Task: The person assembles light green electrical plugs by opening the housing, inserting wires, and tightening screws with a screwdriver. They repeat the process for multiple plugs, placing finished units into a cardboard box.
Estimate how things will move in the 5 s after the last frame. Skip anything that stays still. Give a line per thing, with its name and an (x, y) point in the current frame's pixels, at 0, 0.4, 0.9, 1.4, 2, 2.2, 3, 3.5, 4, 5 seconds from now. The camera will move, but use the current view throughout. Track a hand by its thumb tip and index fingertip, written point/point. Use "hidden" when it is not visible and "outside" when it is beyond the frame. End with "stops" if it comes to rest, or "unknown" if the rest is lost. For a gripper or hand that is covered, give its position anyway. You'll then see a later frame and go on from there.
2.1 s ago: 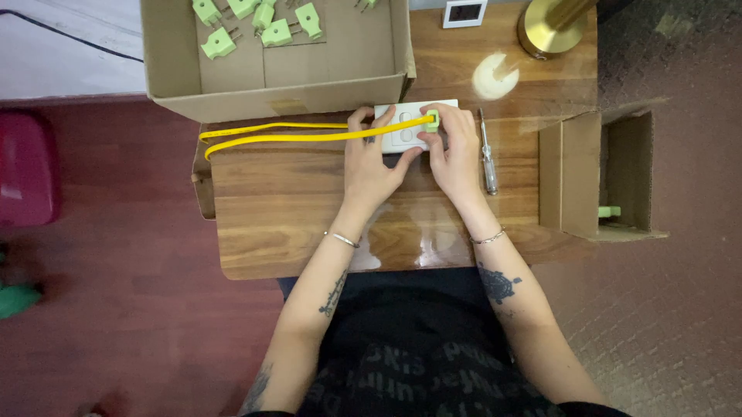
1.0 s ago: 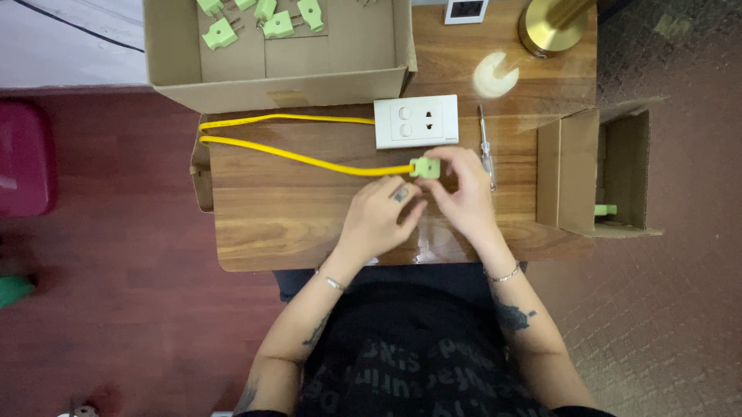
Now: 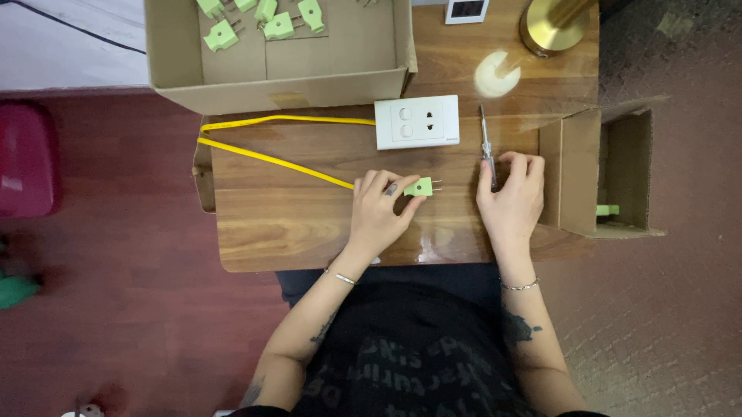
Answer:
clear-handled screwdriver: (487, 151) (489, 147) (439, 142) (419, 136) (418, 147) (413, 148) (417, 144) (418, 163) (419, 177) (411, 173)
right hand: (487, 169)/(503, 163) (491, 163)/(502, 163) (436, 169)/(453, 168) (421, 167)/(439, 163) (417, 180)/(421, 174) (418, 181)/(407, 185) (433, 174)/(409, 175) (412, 192)/(419, 177) (411, 206)/(422, 184) (412, 197)/(411, 183)

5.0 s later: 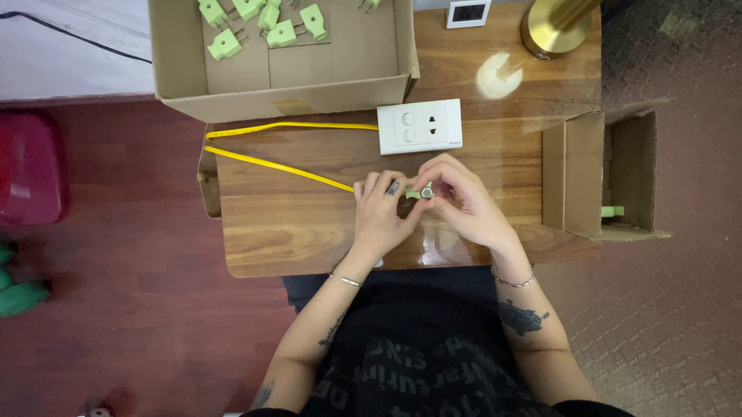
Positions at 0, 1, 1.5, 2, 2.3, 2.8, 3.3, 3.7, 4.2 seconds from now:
clear-handled screwdriver: (427, 192) (426, 190) (430, 193) (433, 188) (432, 192) (432, 188) (499, 174) (501, 145) (499, 146)
right hand: (419, 202)/(418, 187) (434, 193)/(407, 183) (420, 201)/(419, 189) (414, 208)/(416, 174) (414, 204)/(424, 187) (420, 194)/(417, 180) (489, 173)/(500, 168) (499, 164)/(504, 161) (477, 172)/(472, 165)

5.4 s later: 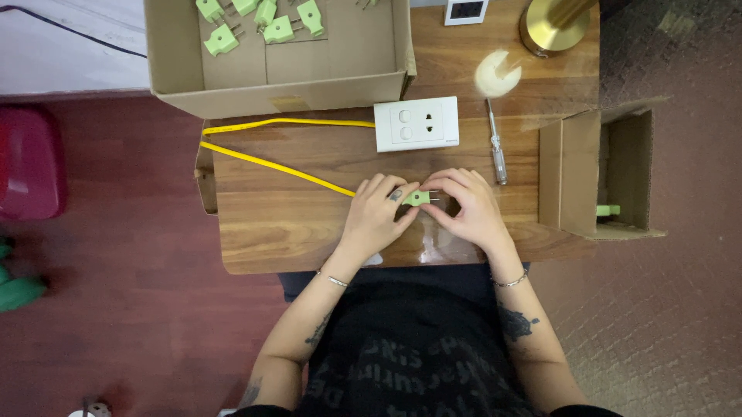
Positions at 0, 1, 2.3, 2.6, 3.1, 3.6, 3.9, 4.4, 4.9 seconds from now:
light green plug cover: (417, 198) (415, 196) (427, 176) (437, 169) stops
left hand: (415, 210)/(417, 187) (396, 200)/(399, 198) stops
right hand: (422, 203)/(422, 189) (420, 208)/(421, 186) (436, 179)/(429, 174) (445, 178)/(440, 171) (436, 189)/(433, 188) (434, 192)/(433, 193) (442, 186)/(440, 185) (445, 184)/(441, 183) (433, 207)/(435, 202)

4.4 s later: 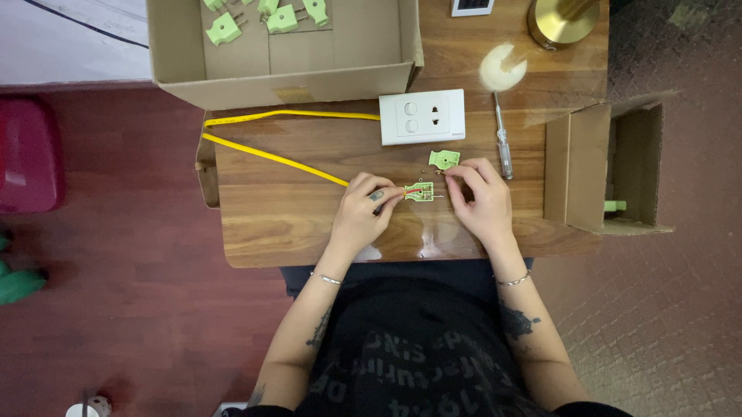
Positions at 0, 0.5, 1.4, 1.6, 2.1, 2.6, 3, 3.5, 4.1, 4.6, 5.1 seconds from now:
metal plug prong: (438, 196) (436, 196) (440, 180) (438, 179) hidden hidden hidden hidden (440, 178) (439, 183) (433, 193)
left hand: (400, 194)/(403, 193) (400, 194)/(403, 193) (399, 195)/(404, 193) (398, 196)/(404, 194) (378, 206)/(394, 199) (389, 173)/(401, 167) (403, 160)/(414, 154) (397, 165)/(405, 157) (417, 205)/(418, 183) stops
right hand: (450, 178)/(447, 176) (437, 201)/(440, 195) (447, 185)/(449, 182) (440, 191)/(440, 184) (429, 200)/(432, 183) (429, 200)/(432, 183) (429, 199)/(432, 182) (429, 199)/(432, 183) (447, 185)/(446, 181) (449, 185)/(447, 182) (442, 193)/(439, 191)

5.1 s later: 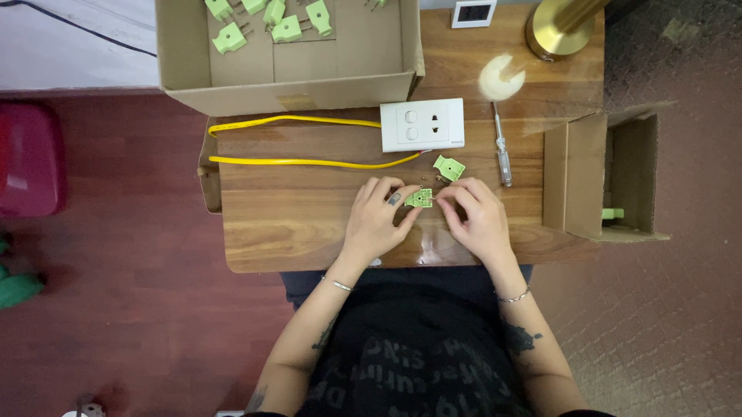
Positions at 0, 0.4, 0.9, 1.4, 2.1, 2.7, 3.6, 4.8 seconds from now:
metal plug prong: (441, 178) (441, 178) (441, 178) (439, 181) (440, 187) (434, 192) stops
right hand: (442, 200)/(439, 197) (437, 202)/(437, 201) (438, 201)/(437, 200) (450, 187)/(441, 186) (451, 192)/(449, 190) (439, 192)/(437, 192) (447, 183)/(450, 169) (448, 186)/(457, 165)

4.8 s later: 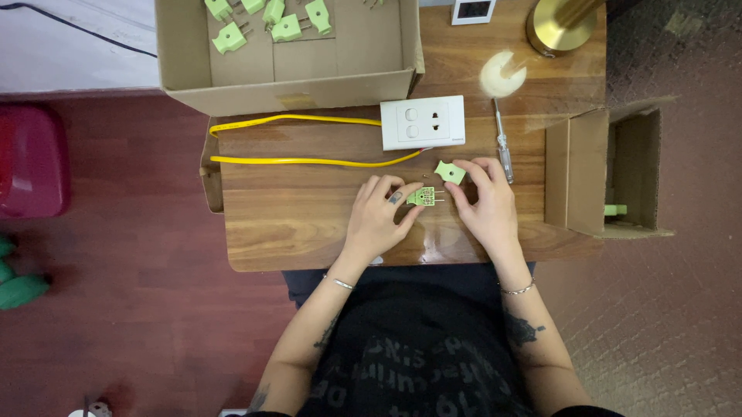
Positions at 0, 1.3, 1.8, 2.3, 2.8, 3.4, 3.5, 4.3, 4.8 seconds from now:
light green plug cover: (450, 173) (422, 197) (422, 195) hidden hidden hidden hidden hidden hidden
small metal nut: hidden hidden hidden hidden hidden (402, 186) (403, 187) (419, 195) hidden
left hand: (419, 208)/(420, 187) (415, 210)/(418, 177) (417, 203)/(413, 194) (411, 209)/(414, 197) (403, 192)/(415, 191) (399, 191)/(402, 183) (400, 190)/(402, 186) (416, 199)/(416, 196) (418, 201)/(417, 195)
right hand: (449, 184)/(457, 163) (424, 207)/(423, 187) (428, 205)/(429, 187) (430, 206)/(431, 199) (428, 206)/(433, 185) stops

